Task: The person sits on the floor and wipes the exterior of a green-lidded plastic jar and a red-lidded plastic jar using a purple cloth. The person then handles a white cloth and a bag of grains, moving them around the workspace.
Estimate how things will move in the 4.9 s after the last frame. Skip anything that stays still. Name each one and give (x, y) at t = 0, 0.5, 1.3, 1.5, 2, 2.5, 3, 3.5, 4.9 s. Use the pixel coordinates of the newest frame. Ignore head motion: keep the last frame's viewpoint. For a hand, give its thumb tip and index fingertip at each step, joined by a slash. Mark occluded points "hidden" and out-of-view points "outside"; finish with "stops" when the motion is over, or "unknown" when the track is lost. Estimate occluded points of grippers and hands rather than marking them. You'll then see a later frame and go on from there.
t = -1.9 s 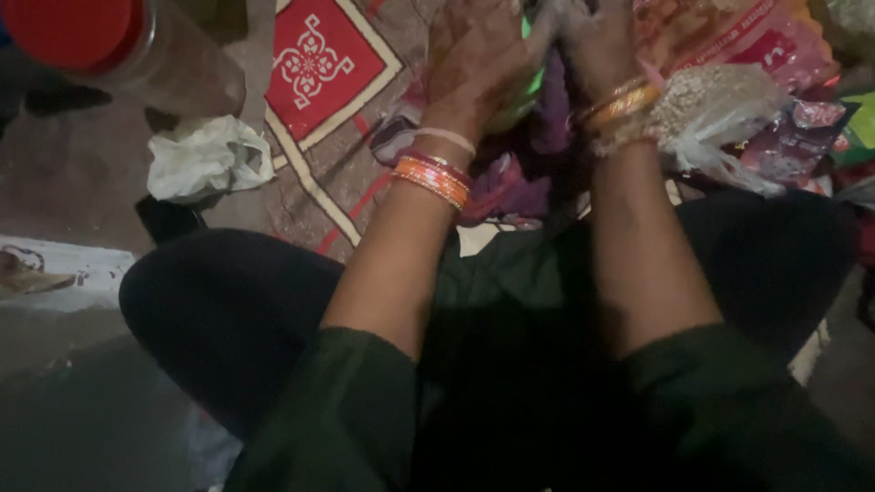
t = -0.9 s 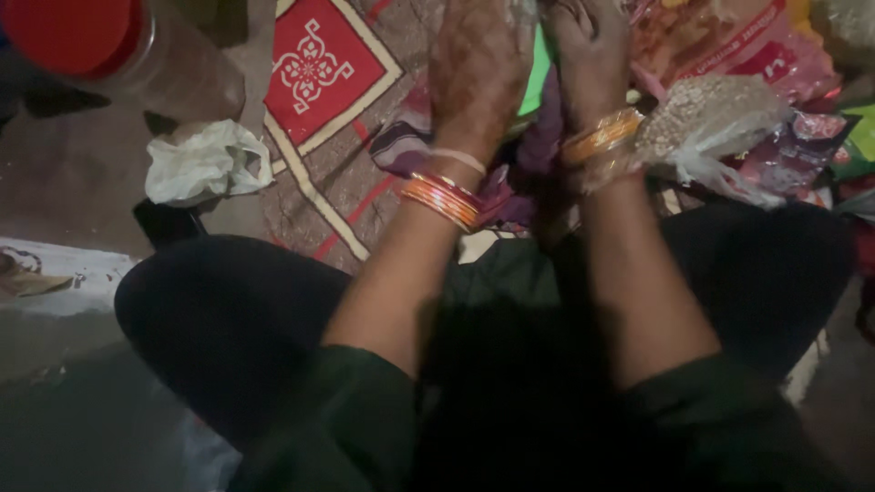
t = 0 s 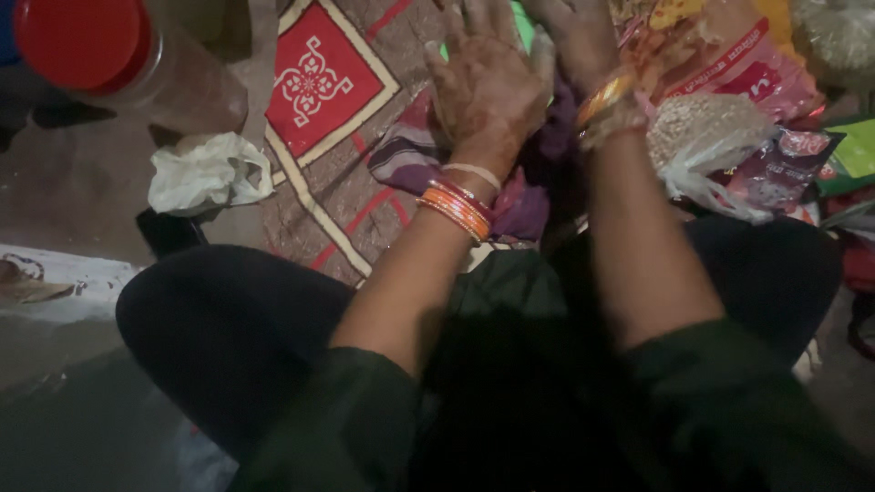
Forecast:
green-lidded plastic jar: (520, 55) (522, 51) (494, 42) (516, 82) (532, 42) (535, 70) (536, 66) (531, 61) (522, 88)
purple striped cloth: (520, 184) (521, 172) (506, 176) (511, 188) (510, 178) (532, 177) (532, 171) (533, 183) (505, 194)
left hand: (539, 38)/outside (561, 49)/outside (519, 49)/outside (499, 12)/outside (521, 11)/outside (581, 16)/outside (560, 32)/outside (590, 44)/outside (550, 20)/outside
right hand: (546, 4)/outside (577, 29)/(562, 17) (545, 56)/(542, 7) (521, 0)/outside (523, 98)/(523, 63) outside (581, 87)/(579, 61) outside (536, 50)/(553, 12)

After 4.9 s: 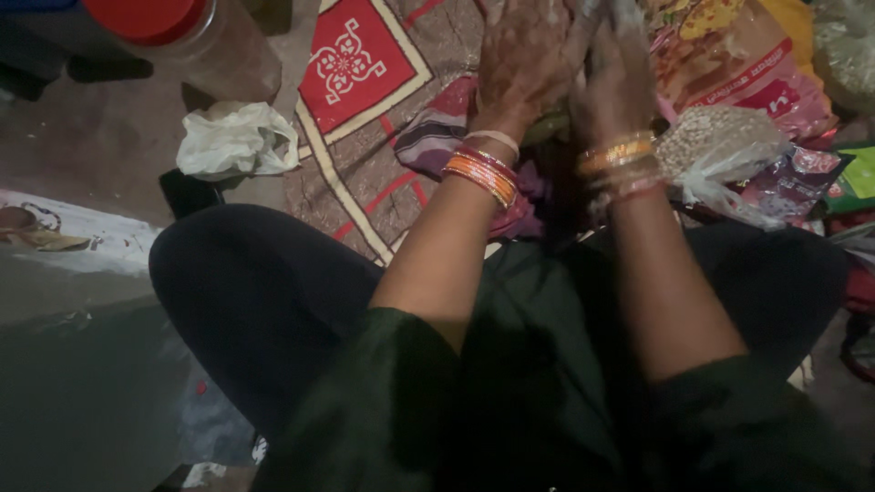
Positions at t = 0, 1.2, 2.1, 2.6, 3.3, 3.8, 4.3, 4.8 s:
green-lidded plastic jar: (554, 82) (550, 61) (562, 62) (564, 65) (561, 62) (558, 57) (539, 64) (557, 59)
purple striped cloth: (526, 184) hidden (547, 170) (531, 212) (577, 183) (542, 197) (521, 196) (540, 193)
left hand: (590, 17)/outside (607, 38)/outside (561, 13)/outside (549, 14)/(545, 3) (559, 49)/outside (563, 44)/(508, 4) (542, 39)/outside (553, 34)/(501, 6)

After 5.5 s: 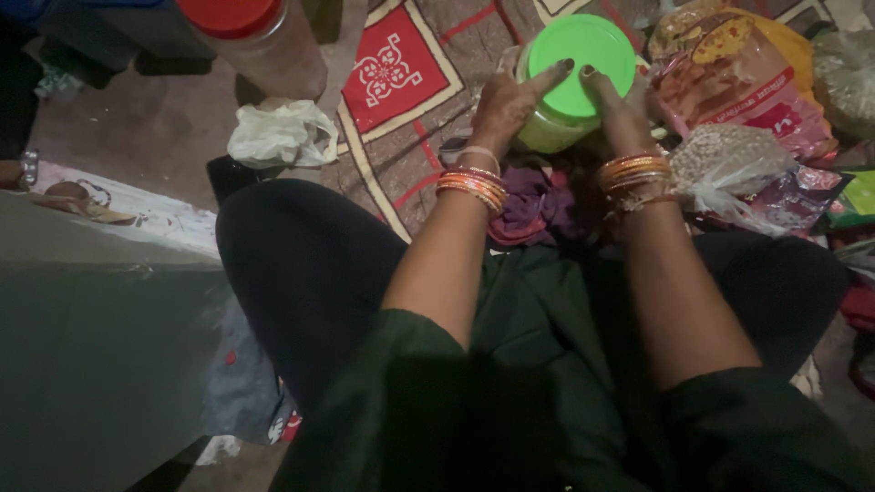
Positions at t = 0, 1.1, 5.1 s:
green-lidded plastic jar: (571, 82) (401, 33) (269, 48)
left hand: (569, 66)/(521, 50) (387, 1)/outside outside
right hand: (595, 69)/(617, 51) outside outside

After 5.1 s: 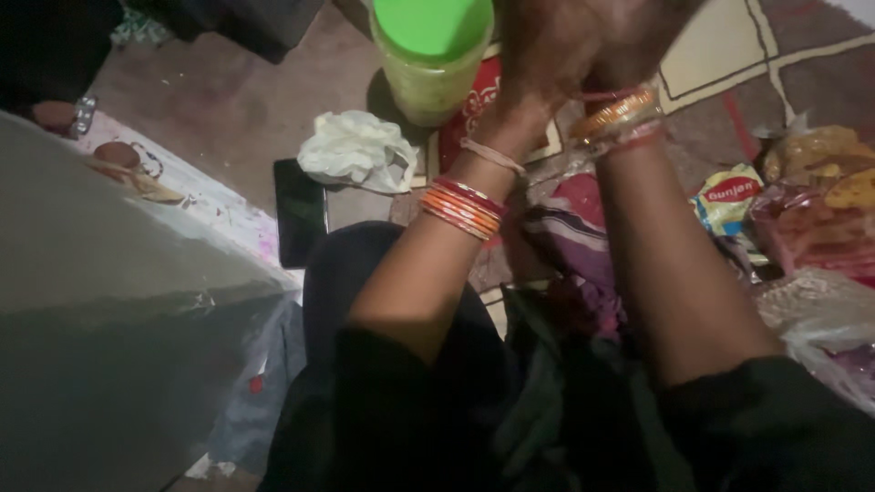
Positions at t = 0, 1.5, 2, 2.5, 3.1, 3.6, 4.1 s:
red-lidded plastic jar: (663, 69) (663, 69) (663, 69) (663, 69) (663, 69) (672, 68) (679, 97)
purple striped cloth: (581, 246) (581, 246) (635, 268) (702, 277) (777, 281) (753, 261) (803, 207)
left hand: outside (697, 158)/(720, 123) (632, 226)/(628, 220) (688, 229)/(678, 223) (683, 119)/(715, 86) (723, 106)/outside (693, 136)/(669, 10)
right hand: outside (664, 151)/(739, 104) (644, 267)/(637, 238) (719, 216)/(735, 194) (810, 154)/(796, 154) (774, 114)/(770, 110) (816, 86)/(865, 49)

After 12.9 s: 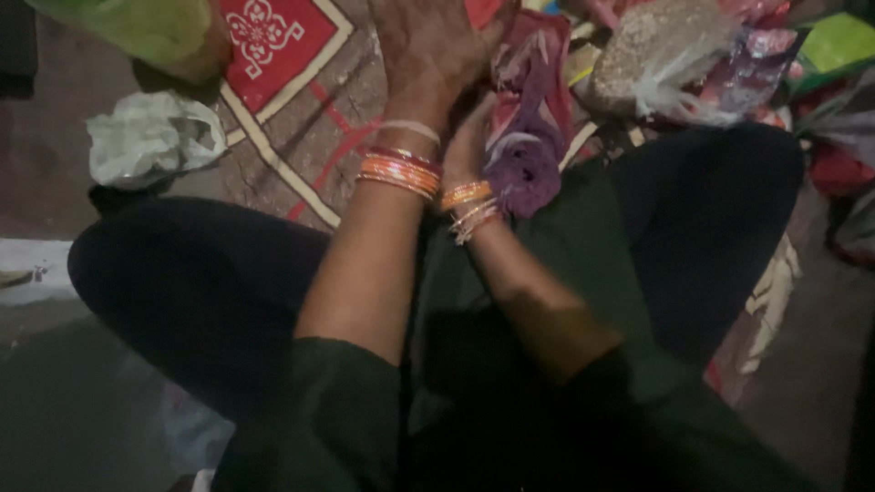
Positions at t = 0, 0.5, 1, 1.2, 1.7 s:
red-lidded plastic jar: (479, 27) (456, 38) (430, 28) (442, 36) (424, 28)
purple striped cloth: (526, 116) (510, 125) (492, 111) (509, 112) (517, 99)
left hand: (516, 4)/outside outside/(367, 8) (315, 34)/(326, 29) outside/(341, 2) outside
right hand: (489, 97)/(461, 76) (377, 83)/(391, 23) (388, 36)/outside (381, 57)/(368, 5) (412, 51)/(420, 1)

